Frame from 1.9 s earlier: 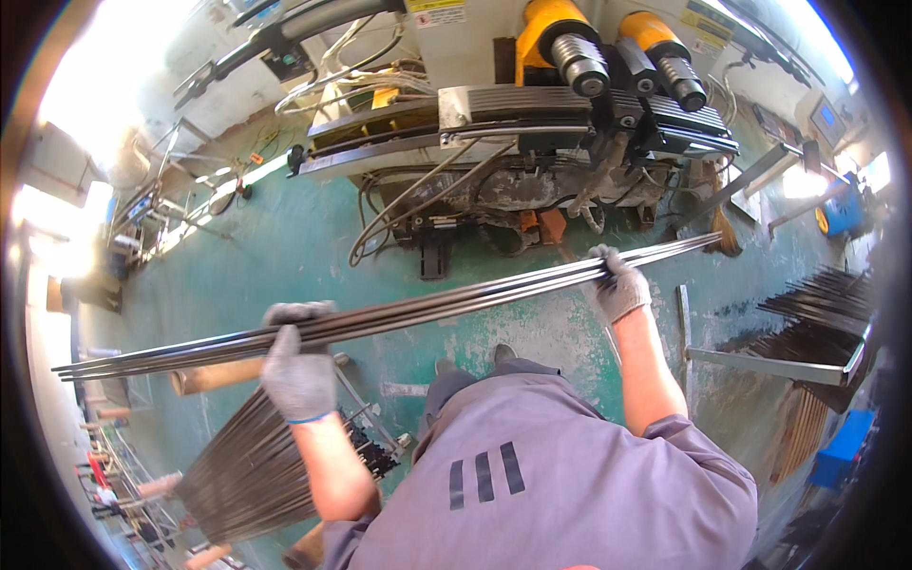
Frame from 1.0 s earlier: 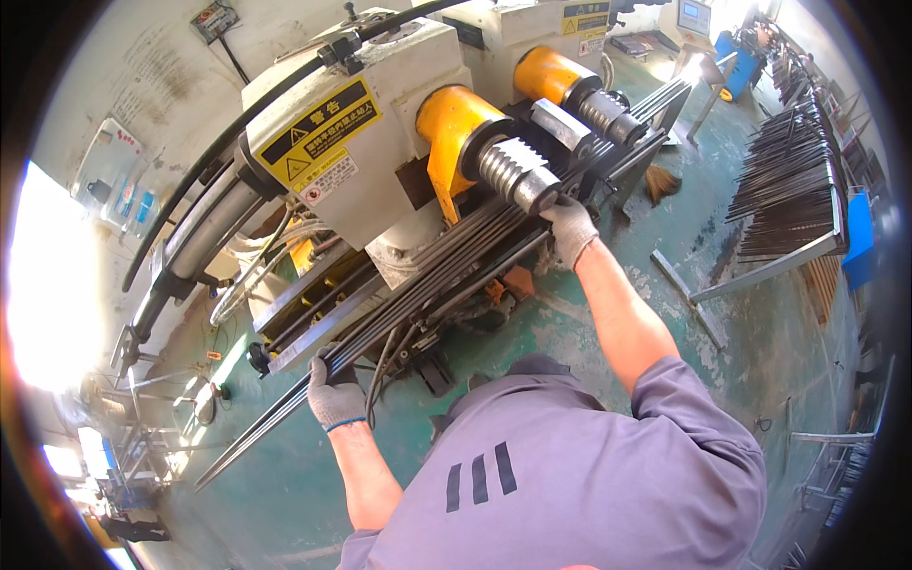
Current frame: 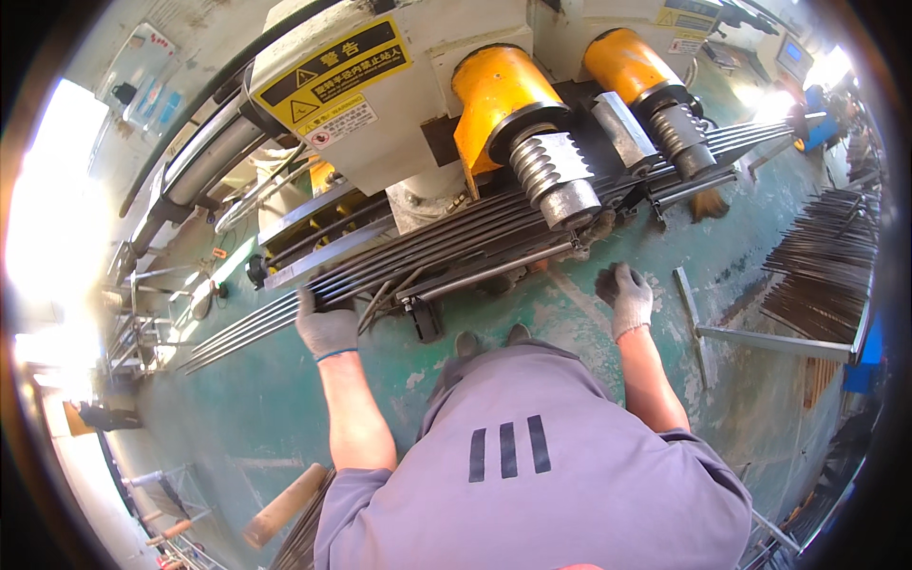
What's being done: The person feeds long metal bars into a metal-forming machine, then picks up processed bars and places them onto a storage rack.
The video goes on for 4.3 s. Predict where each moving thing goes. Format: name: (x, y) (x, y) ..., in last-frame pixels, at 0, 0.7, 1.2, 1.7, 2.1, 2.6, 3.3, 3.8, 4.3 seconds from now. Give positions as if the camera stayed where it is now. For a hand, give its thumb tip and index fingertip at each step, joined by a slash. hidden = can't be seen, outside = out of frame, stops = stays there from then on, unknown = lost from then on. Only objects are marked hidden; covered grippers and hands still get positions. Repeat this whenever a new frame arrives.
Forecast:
bundle of long metal bars: (492, 225) (444, 239) (396, 262) (381, 269) (352, 283) (355, 278) (473, 230) (559, 230) (559, 230)
left hand: (305, 285)/(317, 269) (315, 288)/(328, 267) (192, 363)/(198, 352) (183, 356)/(186, 351) (200, 357)/(202, 344) (201, 358)/(210, 341) (198, 358)/(209, 342) (307, 359)/(314, 344) (416, 305)/(413, 291)
right hand: (623, 263)/(613, 265) (594, 283)/(590, 287) (602, 358)/(599, 358) (620, 350)/(620, 354) (577, 332)/(574, 335) (560, 330)/(558, 335) (556, 355)/(558, 358) (582, 348)/(580, 356) (607, 302)/(606, 310)

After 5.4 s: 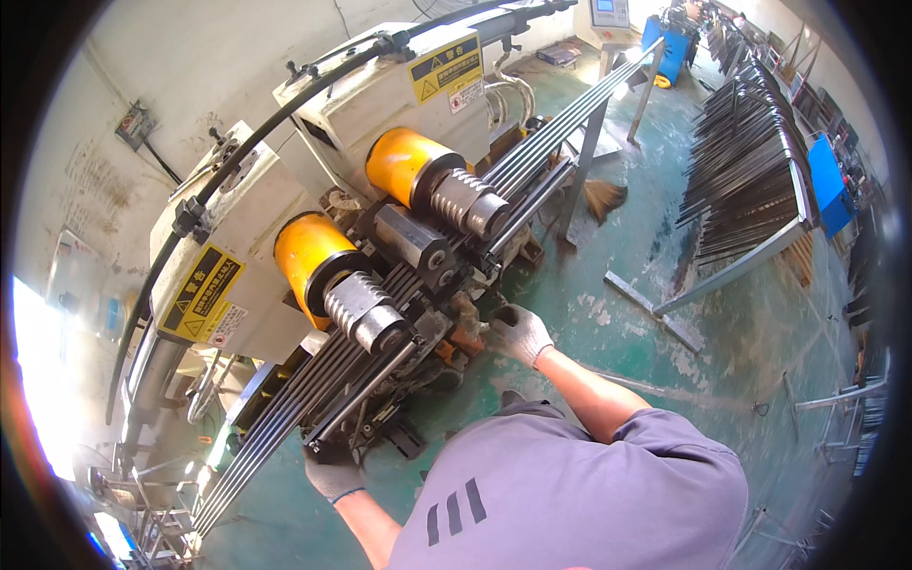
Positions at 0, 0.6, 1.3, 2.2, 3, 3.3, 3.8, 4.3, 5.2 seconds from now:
bundle of long metal bars: (403, 289) (400, 285) (393, 285) (397, 285) (395, 284) (413, 283) (404, 296) (402, 303) (614, 328)
left hand: (305, 443)/(312, 426) (133, 425)/(137, 388) (180, 132)/(181, 130) (186, 135)/(181, 128) (170, 153)/(170, 146) (176, 186)/(174, 170) (172, 202)/(163, 185) (171, 204)/(162, 183) (448, 443)/(419, 415)
right hand: (494, 323)/(494, 318) (455, 258)/(450, 250) (430, 228)/(435, 214) (430, 227)/(435, 215) (435, 228)/(437, 215) (438, 241)/(435, 229) (435, 244)/(434, 234) (430, 246)/(432, 233) (645, 281)/(643, 282)

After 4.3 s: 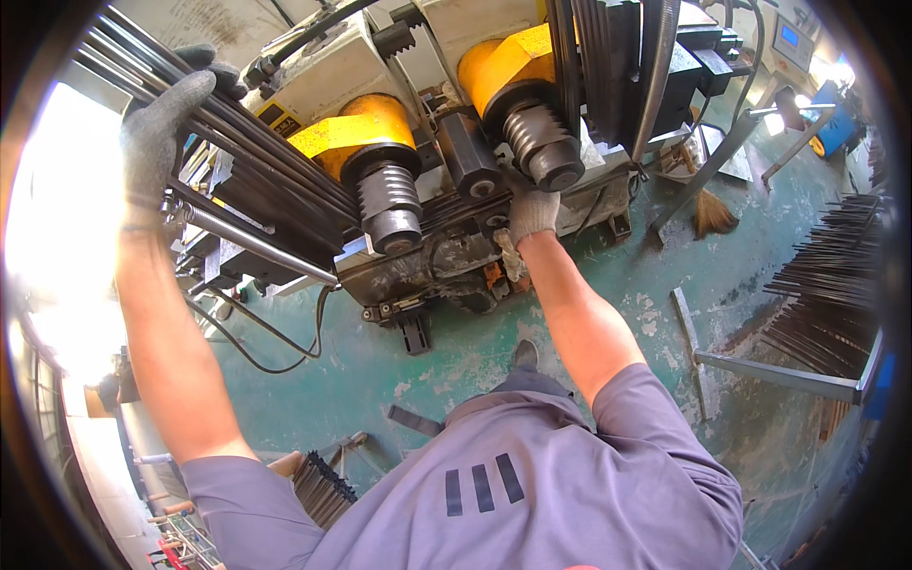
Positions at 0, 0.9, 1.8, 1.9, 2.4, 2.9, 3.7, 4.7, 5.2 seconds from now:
bundle of long metal bars: (456, 214) (680, 383) (862, 361) (861, 359) hidden hidden hidden hidden hidden
bundle of long metal bars: hidden hidden hidden hidden hidden hidden hidden outside (351, 556)
left hand: (207, 76)/(212, 53) (369, 376)/(362, 335) (744, 394)/(741, 381) (724, 400)/(721, 388) (561, 487)/(556, 479) outside outside (351, 566)/(346, 566) (349, 538)/(349, 535)
right hand: (504, 172)/(513, 160) (694, 330)/(692, 329) unknown

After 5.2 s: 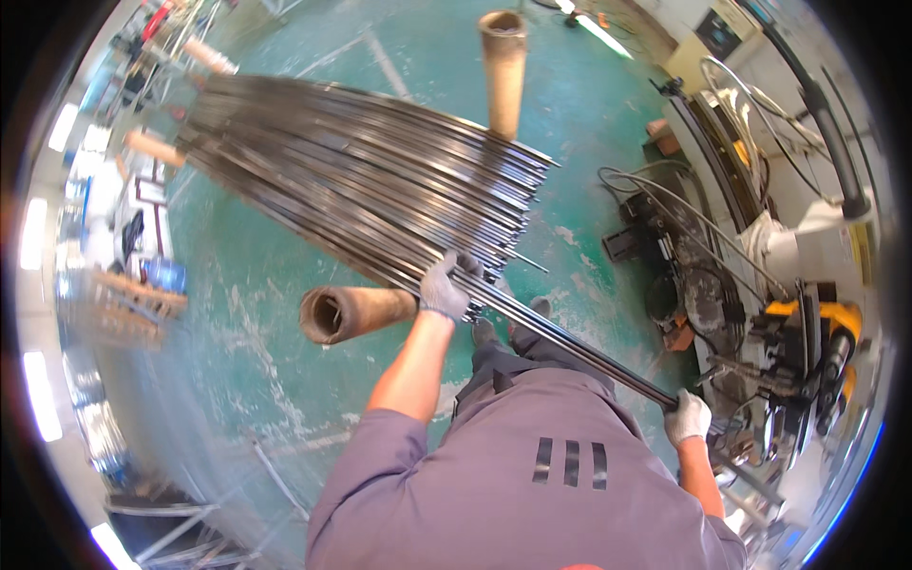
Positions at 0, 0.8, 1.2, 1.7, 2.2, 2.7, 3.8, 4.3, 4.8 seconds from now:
bundle of long metal bars: (413, 264) (727, 329) (789, 329) (799, 319) (801, 320) (798, 323) (800, 320) stops
left hand: (451, 252)/(459, 253) (739, 263)/(740, 252) (783, 181)/(780, 172) (760, 146)/(759, 158) (779, 199)/(781, 208) (784, 203)/(785, 214) (789, 219)/(789, 226) (781, 203)/(779, 208) (785, 213)/(782, 218)
right hand: (670, 402)/(677, 405) (740, 401)/(739, 394) (780, 413)/(781, 407) (809, 384)/(805, 385) (798, 376)/(799, 370) (800, 378)/(791, 369) (807, 372)/(797, 367) (797, 379)/(790, 376) (804, 368)/(800, 367)

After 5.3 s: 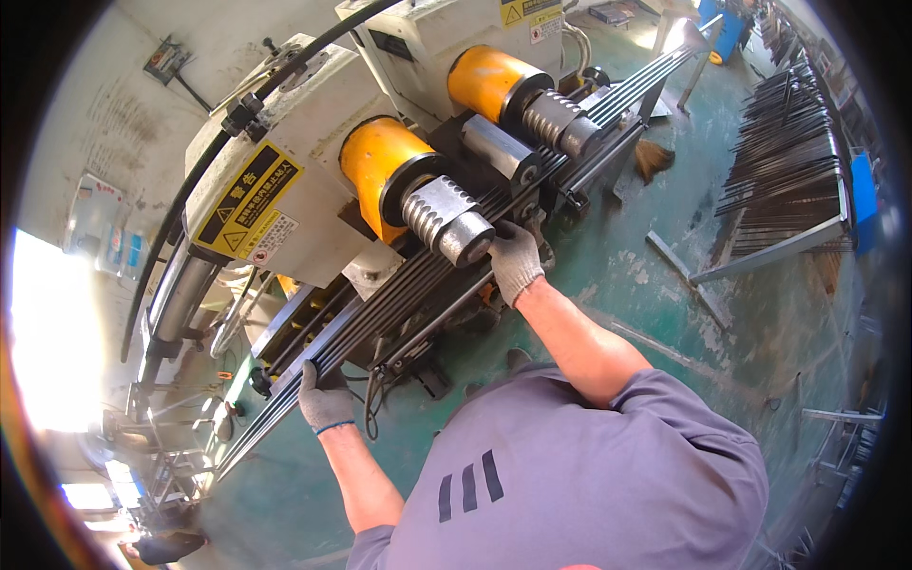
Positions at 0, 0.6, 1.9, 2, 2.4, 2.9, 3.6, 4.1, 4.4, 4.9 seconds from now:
bundle of long metal bars: (428, 274) (441, 270) (414, 293) (436, 274) (539, 240) (539, 240) (539, 240) (469, 207) (489, 200) (507, 198)
left hand: (305, 362)/(311, 352) (297, 371)/(302, 356) (232, 467)/(236, 457) (230, 468)/(235, 456) (250, 482)/(257, 465) (379, 377)/(375, 364) (315, 378)/(321, 354) (283, 385)/(293, 361) (211, 352)/(223, 331) (180, 185)/(177, 174)
right hand: (482, 234)/(475, 226) (538, 242)/(533, 248) (594, 354)/(595, 362) (580, 353)/(582, 360) (570, 311)/(571, 315) (562, 282)/(563, 288) (575, 295)/(575, 295) (547, 224)/(546, 213) (541, 198)/(537, 189) (574, 181)/(572, 178)

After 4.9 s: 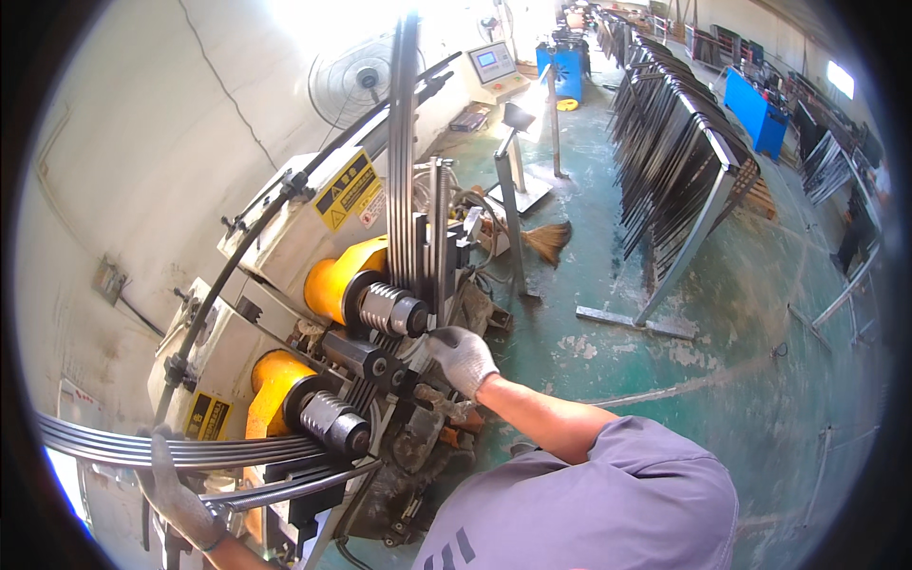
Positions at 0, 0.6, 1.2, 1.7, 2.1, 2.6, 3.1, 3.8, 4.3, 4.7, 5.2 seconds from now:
bundle of long metal bars: (365, 392) (368, 389) (361, 386) (359, 391) (364, 388) (375, 390) (374, 389) (383, 383) (616, 351) (755, 231) (731, 164)
left hand: (152, 439)/(148, 428) (171, 335)/(168, 318) (157, 324)/(156, 318) (147, 324)/(144, 309) (142, 333)/(144, 322) (150, 358)/(140, 343) (147, 370)/(144, 365) (136, 414)/(124, 396) (454, 512)/(435, 497) (632, 389)/(629, 372) (670, 313)/(660, 309)
right hand: (429, 343)/(432, 338) (419, 362)/(422, 359) (388, 353)/(382, 346) (377, 338)/(377, 333) (387, 336)/(385, 330) (394, 347)/(388, 336) (395, 357)/(386, 350) (389, 366)/(385, 360) (603, 317)/(602, 320) (737, 199)/(737, 200) (720, 137)/(719, 139)

